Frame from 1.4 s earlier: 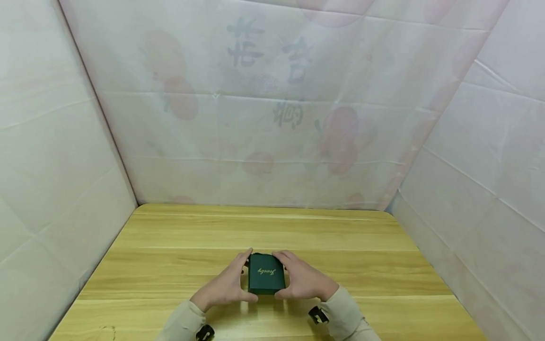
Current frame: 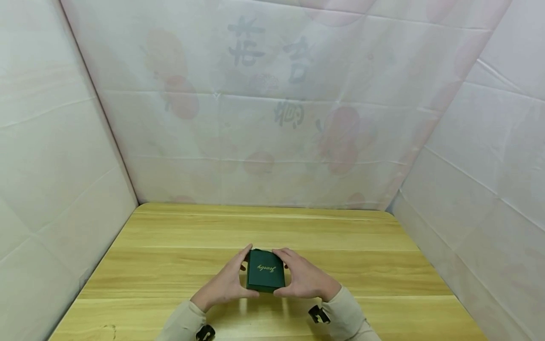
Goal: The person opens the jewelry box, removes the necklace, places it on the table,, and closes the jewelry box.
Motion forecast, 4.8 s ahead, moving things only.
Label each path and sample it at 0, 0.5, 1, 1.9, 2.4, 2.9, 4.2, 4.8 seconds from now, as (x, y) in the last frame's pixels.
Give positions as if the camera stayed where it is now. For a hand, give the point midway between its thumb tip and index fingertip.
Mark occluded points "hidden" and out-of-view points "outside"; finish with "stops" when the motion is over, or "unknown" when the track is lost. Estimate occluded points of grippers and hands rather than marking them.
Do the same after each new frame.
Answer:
green jewelry box base with black lining: (265, 291) (265, 291) (265, 291) (264, 292) (264, 293) (262, 292) (255, 285) (253, 280)

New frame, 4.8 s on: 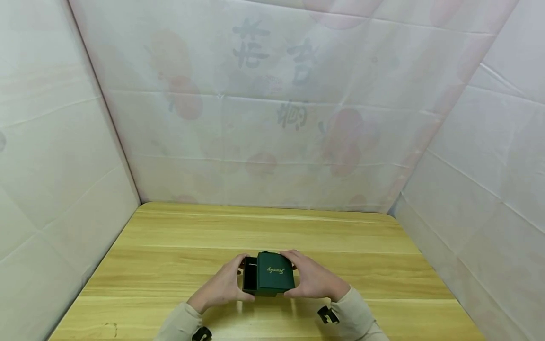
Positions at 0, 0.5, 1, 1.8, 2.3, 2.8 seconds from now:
green jewelry box lid with gold lettering: (275, 271) (278, 271) (283, 271) (291, 273) (298, 273) (304, 274)
right hand: (288, 274) (290, 273) (295, 274) (303, 275) (310, 276) (317, 276)

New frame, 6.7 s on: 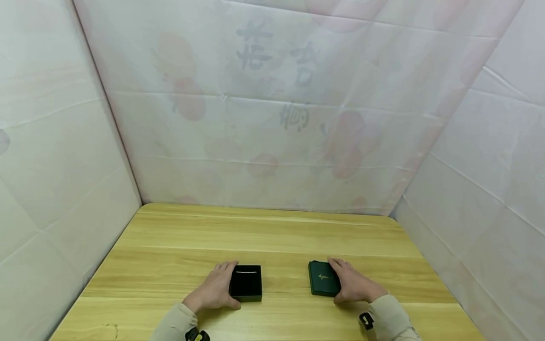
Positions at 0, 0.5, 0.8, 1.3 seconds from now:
right hand: (339, 281) (325, 277) (317, 274) (306, 277)

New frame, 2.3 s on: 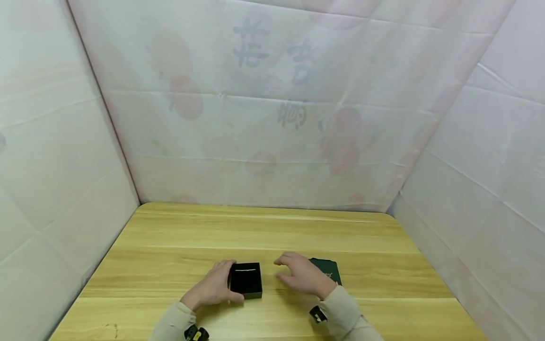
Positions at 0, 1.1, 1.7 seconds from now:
right hand: (282, 272) (259, 277) (259, 280)

